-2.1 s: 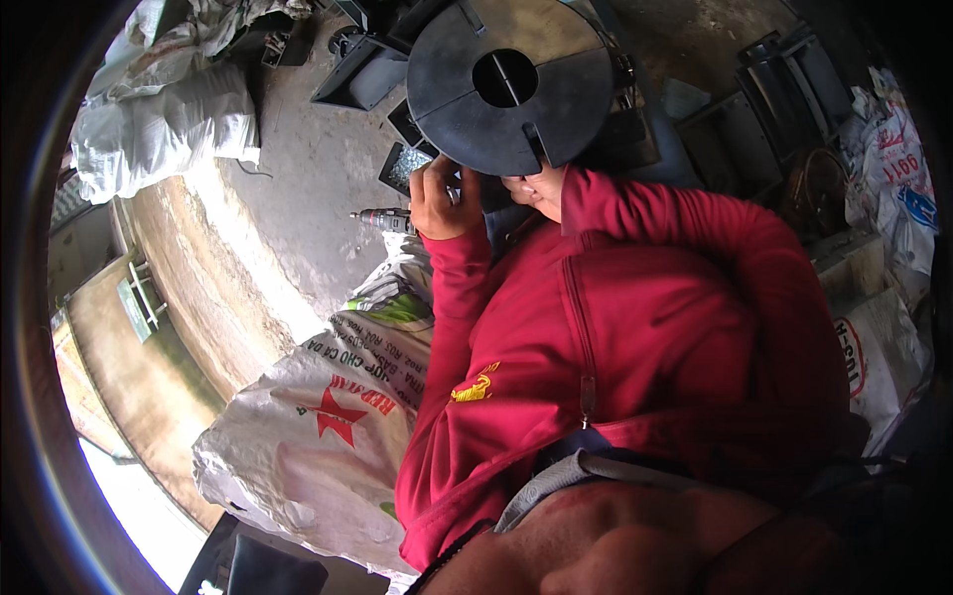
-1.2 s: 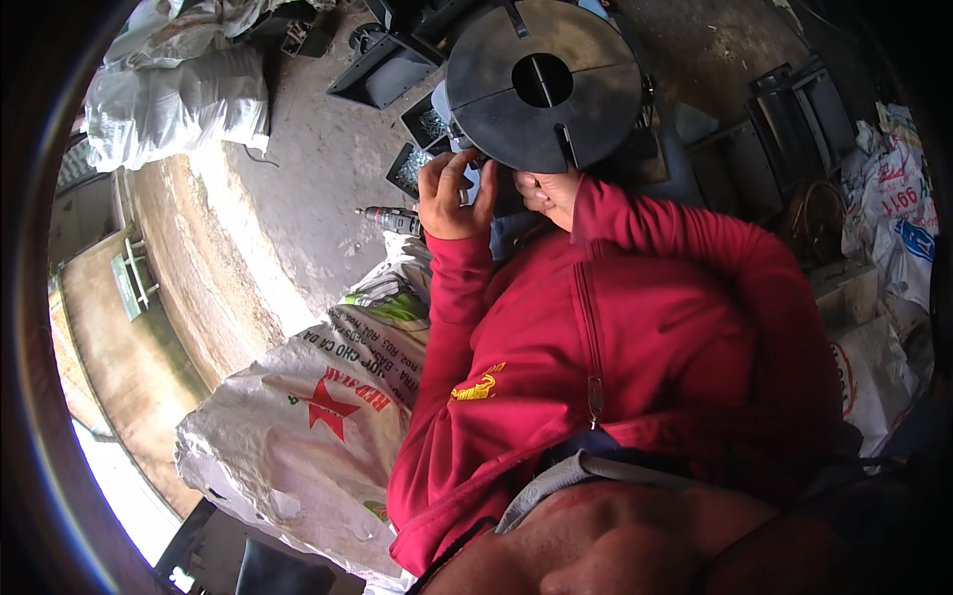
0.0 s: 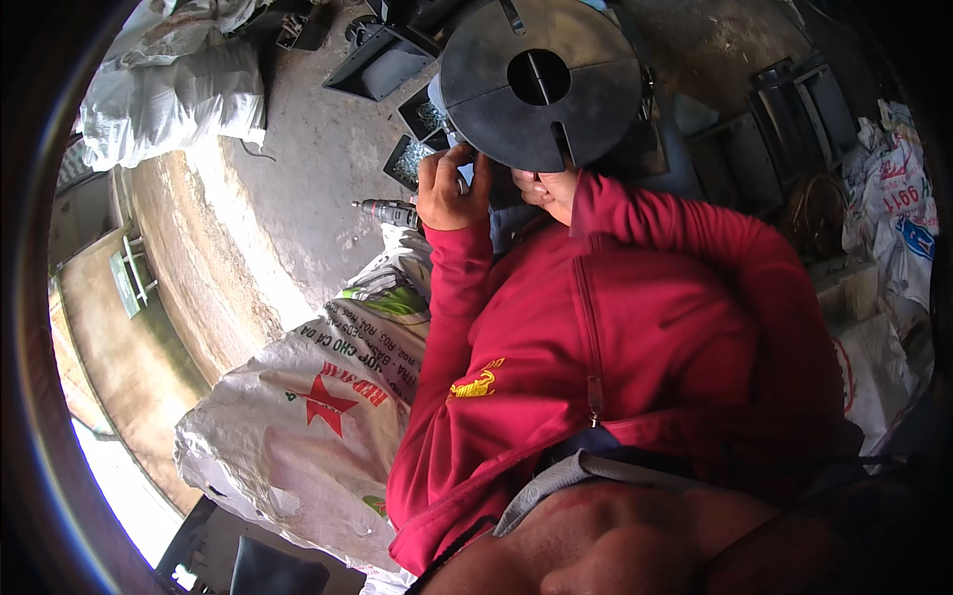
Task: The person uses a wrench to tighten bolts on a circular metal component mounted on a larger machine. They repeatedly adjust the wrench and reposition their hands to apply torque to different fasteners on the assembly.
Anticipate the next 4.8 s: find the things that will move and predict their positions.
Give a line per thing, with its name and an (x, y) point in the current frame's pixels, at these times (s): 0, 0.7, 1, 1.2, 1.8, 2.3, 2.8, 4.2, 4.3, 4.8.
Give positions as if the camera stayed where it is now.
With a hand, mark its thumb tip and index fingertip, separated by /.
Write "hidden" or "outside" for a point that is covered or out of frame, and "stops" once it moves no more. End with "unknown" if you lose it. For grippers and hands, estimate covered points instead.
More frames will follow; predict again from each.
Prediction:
silver combination wrench: (463, 178) (464, 178) (461, 179) (463, 182) (472, 180) (460, 178) (463, 175) (470, 219) (449, 214) (503, 201)
black metal assembly with slotted round plate: (541, 85) (540, 83) (540, 80) (545, 79) (547, 76) (548, 78) (547, 75) (551, 79) (554, 77) (559, 68)
left hand: (481, 157)/(465, 146) (480, 155)/(467, 146) (483, 155)/(467, 148) (484, 154)/(469, 145) (483, 156)/(475, 144) (482, 156)/(467, 147) (482, 154)/(467, 145) (463, 231)/(458, 218) (447, 227)/(452, 221) (498, 193)/(513, 186)
right hand: (516, 141)/(518, 165) (512, 147)/(521, 166) (515, 141)/(518, 162) (516, 141)/(520, 160) (515, 145)/(514, 157) (511, 144)/(526, 159) (509, 143)/(529, 156) (511, 145)/(533, 158) (512, 144)/(533, 157) (512, 137)/(546, 161)

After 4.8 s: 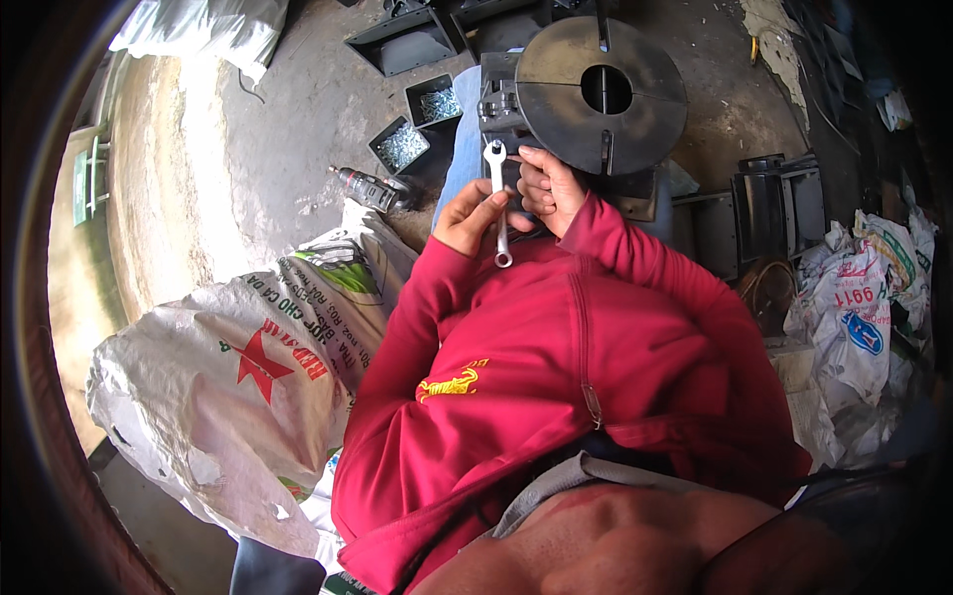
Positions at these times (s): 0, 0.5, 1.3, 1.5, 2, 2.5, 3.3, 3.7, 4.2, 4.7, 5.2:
silver combination wrench: (499, 204) (527, 194) (503, 204) (530, 198) (470, 192) (530, 187) (530, 189) (482, 191) (456, 164) (534, 204) (606, 224)
black metal assembly with slotted round plate: (593, 101) (590, 102) (594, 105) (592, 103) (591, 106) (593, 105) (592, 103) (597, 110) (594, 110) (573, 98) (573, 98)
left hand: (497, 195)/(511, 193) (517, 175)/(541, 193) (500, 184)/(517, 209) (517, 177)/(544, 198) (480, 174)/(484, 199) (510, 158)/(538, 179) (505, 155)/(536, 174) (492, 155)/(499, 185) (485, 153)/(474, 178) (543, 222)/(550, 208) (605, 231)/(629, 213)
right hand: (526, 148)/(549, 180) (528, 148)/(529, 180) (528, 146)/(546, 182) (530, 145)/(536, 180) (526, 152)/(541, 175) (533, 148)/(521, 176) (550, 145)/(523, 175) (534, 154)/(520, 169) (543, 159)/(549, 171) (619, 167)/(567, 180) (640, 178)/(582, 178)

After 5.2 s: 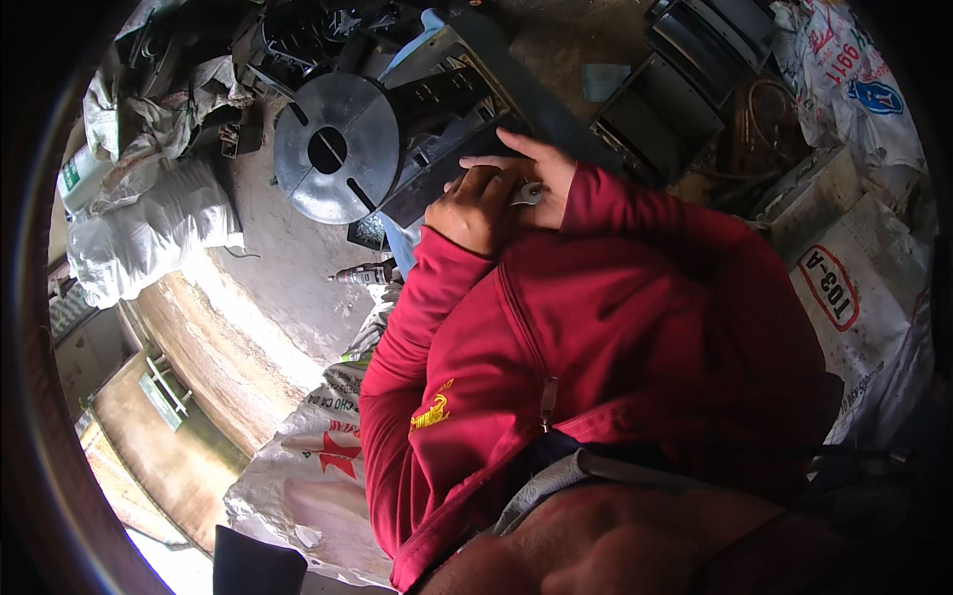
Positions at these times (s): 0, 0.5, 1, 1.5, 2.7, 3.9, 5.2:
silver combination wrench: (503, 196) (486, 160) (506, 174) (500, 176) (396, 60) (323, 222) (464, 160)
black metal assembly with slotted round plate: (380, 141) (380, 141) (380, 141) (380, 141) (386, 132) (403, 121) (389, 126)
left hand: (509, 201)/(513, 172) (502, 173)/(487, 153) (519, 180)/(507, 155) (510, 182)/(499, 157) (416, 85)/(418, 67) (350, 214)/(342, 202) (487, 132)/(482, 111)
right hand: (504, 133)/(462, 173) (499, 138)/(479, 165) (507, 131)/(460, 165) (512, 141)/(491, 160) (502, 127)/(504, 134) (516, 113)/(510, 122) (515, 102)/(531, 131)

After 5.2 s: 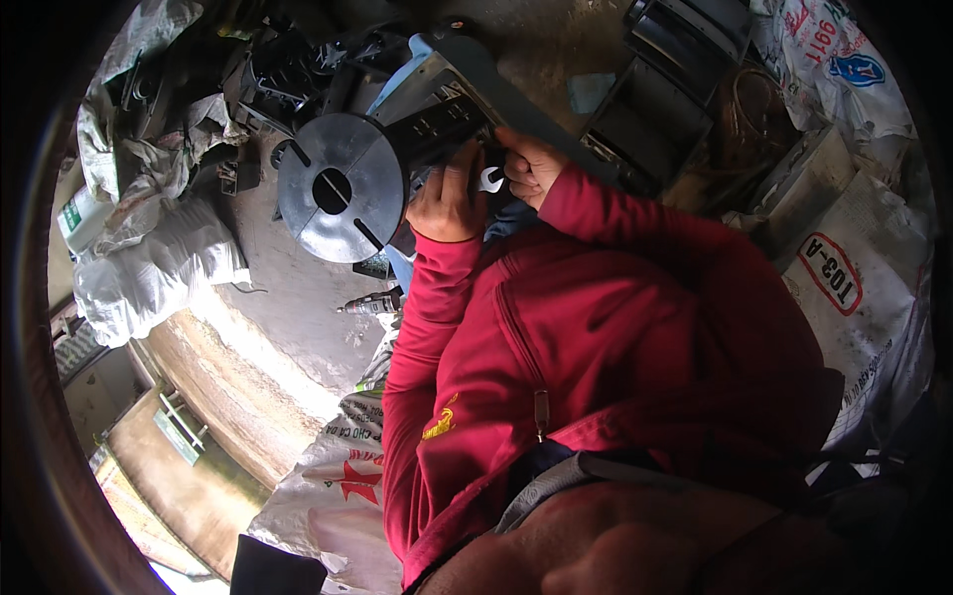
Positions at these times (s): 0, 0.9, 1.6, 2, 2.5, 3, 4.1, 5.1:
silver combination wrench: (459, 190) (438, 189) (443, 192) (445, 190) (436, 196) (457, 189) (465, 184) (391, 235)
black metal assembly with slotted round plate: (383, 164) (387, 154) (394, 160) (390, 164) (393, 165) (391, 165) (395, 169) (396, 178)
left hand: (478, 161)/(471, 142) (481, 154)/(468, 145) (473, 152)/(469, 136) (477, 147)/(468, 139) (471, 161)/(465, 136) (479, 163)/(476, 142) (490, 166)/(483, 154) (392, 264)/(386, 249)
right hand: (503, 127)/(521, 155) (490, 136)/(509, 162) (487, 135)/(490, 154) (488, 139)/(487, 157) (487, 138)/(491, 157) (491, 138)/(498, 157) (494, 142)/(493, 158) (501, 134)/(521, 153)

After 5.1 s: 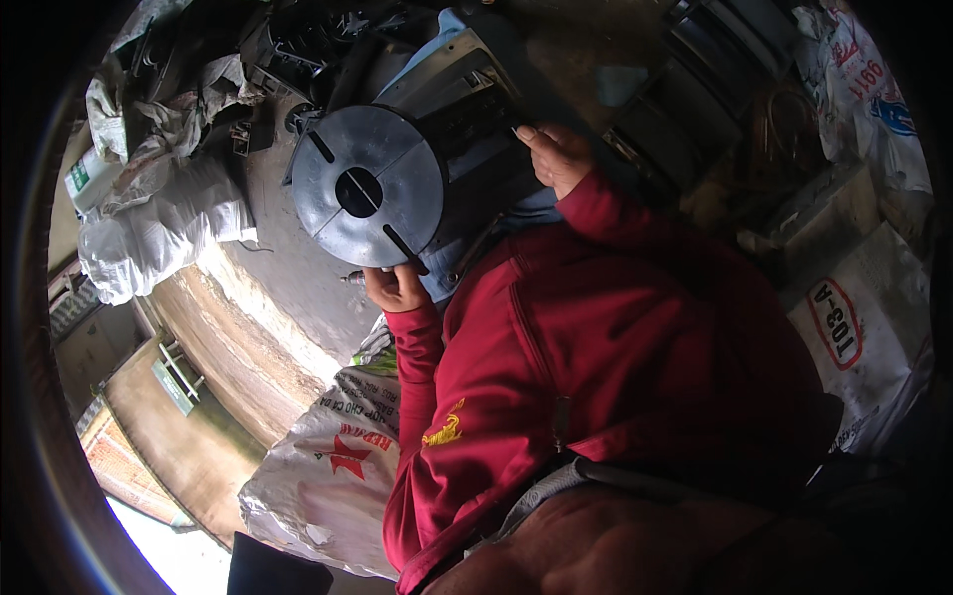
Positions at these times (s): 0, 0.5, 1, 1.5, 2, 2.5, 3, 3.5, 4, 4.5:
silver combination wrench: (399, 219) (372, 234) (337, 193) (385, 214) (449, 243) (486, 205) (494, 177) (506, 162) (486, 165) (476, 201)
black metal assembly with slotted round plate: (405, 170) (406, 144) (410, 137) (414, 153) (402, 149) stops
left hand: (397, 250)/(392, 233) (377, 226)/(375, 211) (342, 188)/(347, 172) (350, 204)/(355, 190) (469, 228)/(457, 225) (490, 179)/(486, 165) (503, 158)/(497, 139) (511, 146)/(505, 145) (511, 139)/(498, 115) (465, 232)/(461, 199)
right hand: (520, 129)/(539, 150) (521, 122)/(531, 131) (525, 117)/(537, 130) (521, 121)/(529, 134) (511, 122)/(529, 139) (515, 126)/(532, 143) (517, 127)/(523, 144) (514, 128)/(505, 128) (506, 124)/(506, 138) (512, 123)/(512, 135)

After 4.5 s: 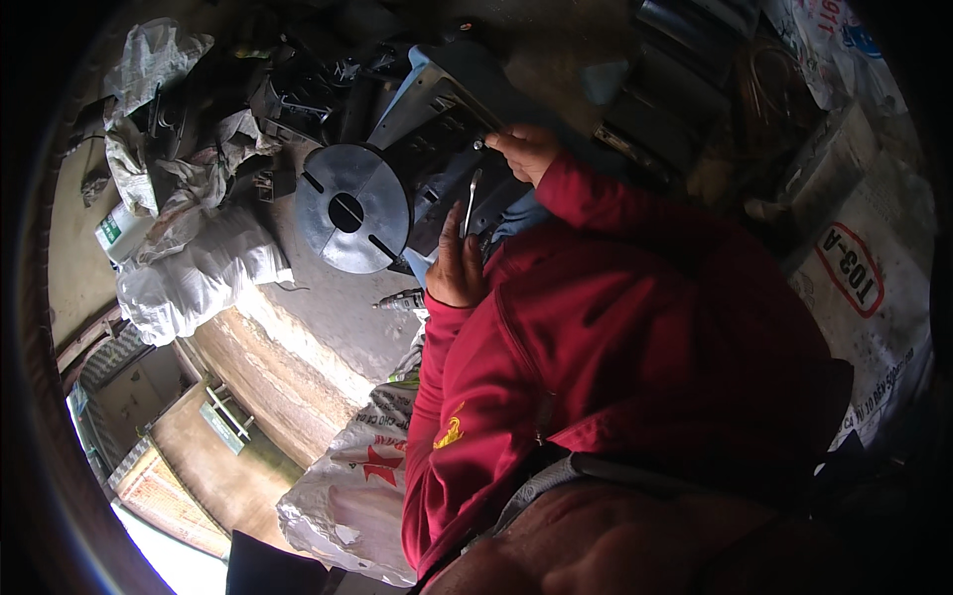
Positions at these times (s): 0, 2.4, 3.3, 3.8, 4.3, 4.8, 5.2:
silver combination wrench: (469, 213) (449, 183) (341, 226) (334, 213) (358, 319) (456, 176) (455, 175)
left hand: (464, 242)/(455, 212) (450, 215)/(439, 178) (401, 256)/(299, 172) (398, 241)/(292, 173) (369, 317)/(368, 269) (458, 198)/(456, 156) (452, 202)/(449, 159)
right hand: (488, 136)/(492, 147) (482, 142)/(492, 155) (489, 128)/(509, 138) (485, 126)/(501, 134) (483, 124)/(510, 137) (488, 129)/(508, 140) (484, 131)/(501, 143)

